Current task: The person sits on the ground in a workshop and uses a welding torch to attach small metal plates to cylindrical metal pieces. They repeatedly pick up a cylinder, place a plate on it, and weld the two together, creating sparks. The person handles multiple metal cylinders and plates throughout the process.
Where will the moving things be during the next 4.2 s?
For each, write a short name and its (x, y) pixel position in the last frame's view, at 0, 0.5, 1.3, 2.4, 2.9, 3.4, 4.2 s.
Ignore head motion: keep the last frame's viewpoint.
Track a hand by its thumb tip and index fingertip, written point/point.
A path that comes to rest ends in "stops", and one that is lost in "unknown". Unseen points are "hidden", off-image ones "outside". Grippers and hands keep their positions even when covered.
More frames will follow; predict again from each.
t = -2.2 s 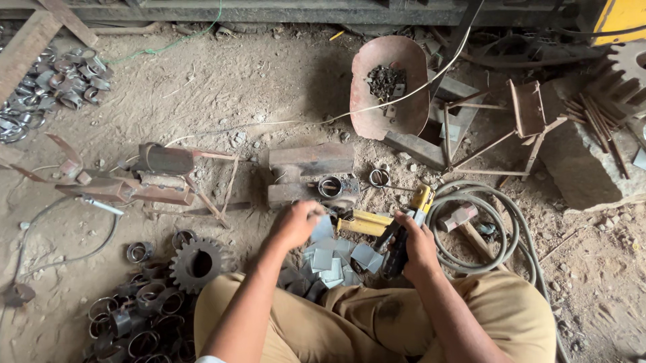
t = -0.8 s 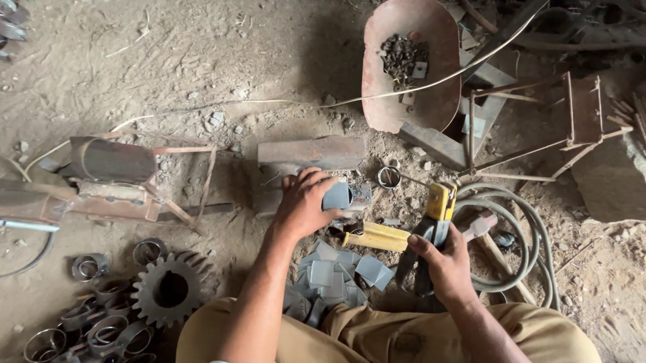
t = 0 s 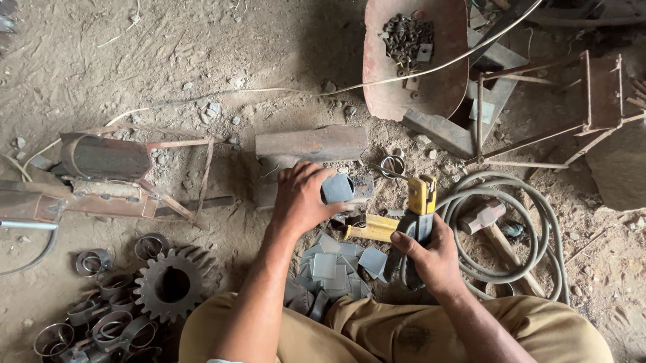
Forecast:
yellow and black welding electrode holder: (420, 210) (416, 218) (417, 222) (412, 223) (411, 224) (407, 225) (405, 226)
right hand: (394, 236)/(404, 219) (391, 245)/(402, 228) (392, 250)/(402, 231) (388, 252)/(397, 233) (386, 254)/(395, 233) (384, 256)/(395, 236) (382, 257)/(392, 235)

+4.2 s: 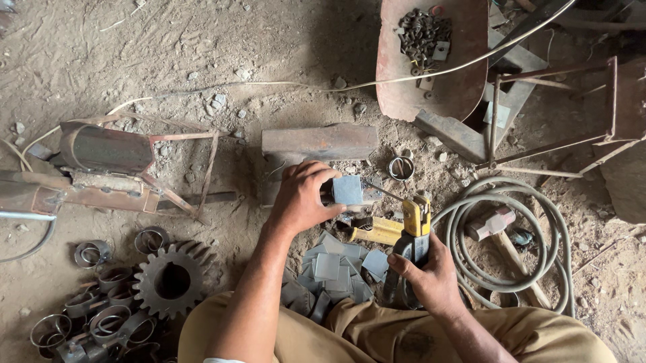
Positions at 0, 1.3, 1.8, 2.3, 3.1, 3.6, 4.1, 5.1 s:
left hand: (344, 210)/(338, 175) (342, 210)/(337, 174) (344, 209)/(337, 176) (343, 192)/(328, 169) stops
right hand: (391, 259)/(401, 236) (391, 260)/(400, 237) (392, 260)/(400, 236) (392, 261)/(404, 245) (389, 263)/(402, 249) (390, 262)/(404, 248) (392, 259)/(407, 245) (389, 263)/(404, 249)

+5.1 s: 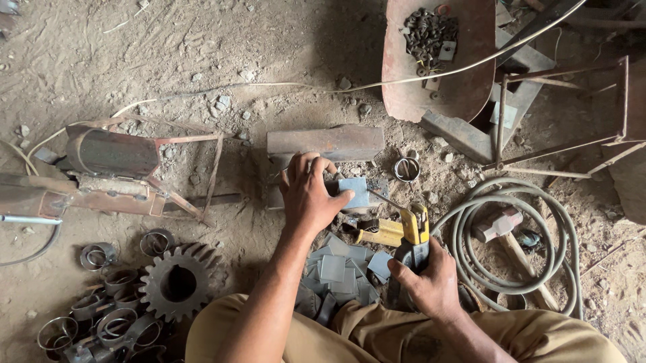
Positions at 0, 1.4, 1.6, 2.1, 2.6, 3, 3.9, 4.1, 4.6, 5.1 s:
yellow and black welding electrode holder: (415, 235) (419, 234) (418, 233) (424, 231) (430, 228) (419, 233) (429, 231) (428, 232) (418, 232) (420, 232)

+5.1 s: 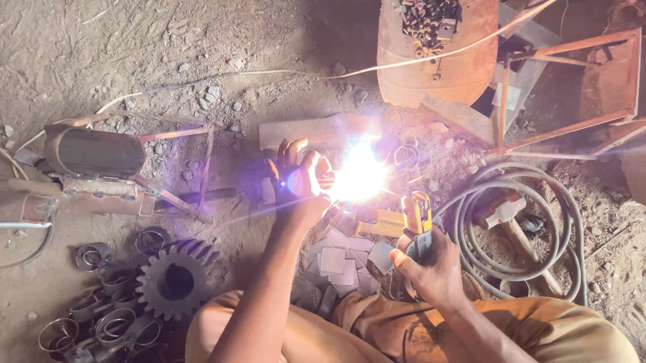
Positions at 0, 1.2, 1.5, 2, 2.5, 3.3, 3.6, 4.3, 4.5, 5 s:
yellow and black welding electrode holder: (418, 222) (374, 239) (373, 241) (403, 234) (386, 235) (379, 243) stops
left hand: (337, 186)/(322, 165) (379, 260)/(384, 262) (368, 259)/(367, 239) (356, 228)/(338, 198) (345, 229)/(341, 237) (349, 253)/(379, 259) (346, 256)/(380, 255) (345, 253)/(381, 254) (345, 254)/(381, 254) (345, 258)/(377, 260)
right hand: (395, 255)/(404, 247) (367, 271)/(382, 243) (369, 271)/(378, 238) (375, 253)/(394, 238) (365, 262)/(386, 243) (361, 273)/(380, 242) (361, 274)/(381, 251) (361, 271)/(383, 246) (363, 272)/(383, 247) (361, 274)/(380, 251)

